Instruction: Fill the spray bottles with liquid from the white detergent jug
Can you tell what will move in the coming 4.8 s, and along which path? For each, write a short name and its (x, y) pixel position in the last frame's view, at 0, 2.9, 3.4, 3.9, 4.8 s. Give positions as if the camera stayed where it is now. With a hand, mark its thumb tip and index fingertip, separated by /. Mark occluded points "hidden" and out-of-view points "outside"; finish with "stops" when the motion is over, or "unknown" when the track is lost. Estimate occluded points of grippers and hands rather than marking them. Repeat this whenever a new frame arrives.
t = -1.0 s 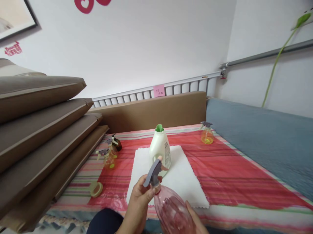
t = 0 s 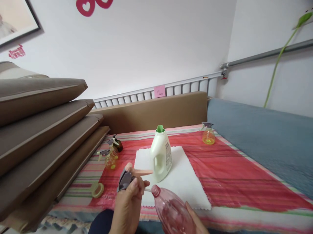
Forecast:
white detergent jug: (161, 156) (163, 153) (166, 165) (169, 170) (168, 170)
pink translucent bottle: (172, 211) hidden (238, 178) (228, 148) (219, 143)
grey spray head with pink trigger: (127, 179) (154, 156) (151, 164) (157, 166) (158, 167)
left hand: (131, 177)/(126, 165) (160, 154)/(153, 147) (160, 166)/(156, 152) (165, 167)/(161, 155) (166, 169)/(162, 156)

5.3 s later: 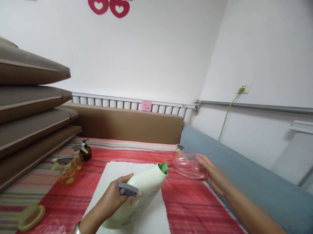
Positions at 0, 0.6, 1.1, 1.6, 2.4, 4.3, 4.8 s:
white detergent jug: (138, 194) (138, 195) (137, 195) (137, 195) (135, 196) (138, 168) (137, 169)
pink translucent bottle: (188, 166) (188, 165) (185, 161) (181, 156) (175, 154) hidden hidden
grey spray head with pink trigger: (128, 189) (127, 190) (128, 191) (127, 191) (125, 192) (126, 169) (95, 168)
left hand: (137, 192)/(136, 174) (138, 194)/(137, 175) (136, 195)/(137, 176) (137, 195)/(136, 176) (135, 198)/(135, 177) (131, 171)/(131, 162) (106, 166)/(106, 157)
right hand: (195, 157)/(193, 155) (194, 154)/(192, 152) (190, 151)/(190, 147) (181, 152)/(182, 140) (175, 154)/(174, 137) unknown

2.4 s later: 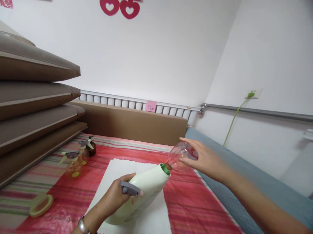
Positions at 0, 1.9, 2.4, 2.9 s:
white detergent jug: (140, 193) (143, 167) stops
pink translucent bottle: (181, 155) hidden hidden (150, 229)
grey spray head with pink trigger: (131, 189) (130, 167) (104, 163) (87, 168)
left hand: (140, 194)/(139, 175) (135, 170)/(135, 160) (114, 162)/(113, 154) (102, 165)/(104, 158)

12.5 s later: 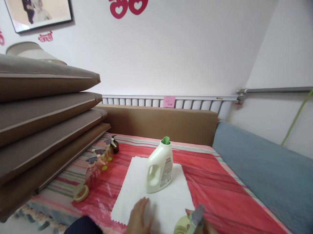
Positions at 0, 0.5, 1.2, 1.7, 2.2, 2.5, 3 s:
yellow translucent bottle: hidden outside (144, 229) (143, 230) outside outside outside
grey spray head with green trigger: hidden (151, 232) (126, 204) (127, 203) (122, 209) (113, 218) (111, 225)

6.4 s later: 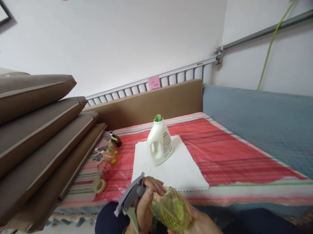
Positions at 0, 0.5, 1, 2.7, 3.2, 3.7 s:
white detergent jug: (159, 142) (159, 142) (159, 142) (162, 141) (164, 141) (164, 153)
yellow translucent bottle: (171, 209) (173, 209) (173, 208) hidden hidden (226, 153)
grey spray head with green trigger: (131, 196) (132, 195) (133, 197) (144, 146) (149, 145) (144, 156)
left hand: (151, 189)/(157, 195) (152, 188)/(158, 193) (152, 188)/(161, 198) (152, 142)/(150, 139) (156, 142)/(150, 136) (153, 154)/(150, 145)
right hand: (186, 202)/(166, 194) (184, 206)/(171, 188) (181, 199)/(167, 192) unknown

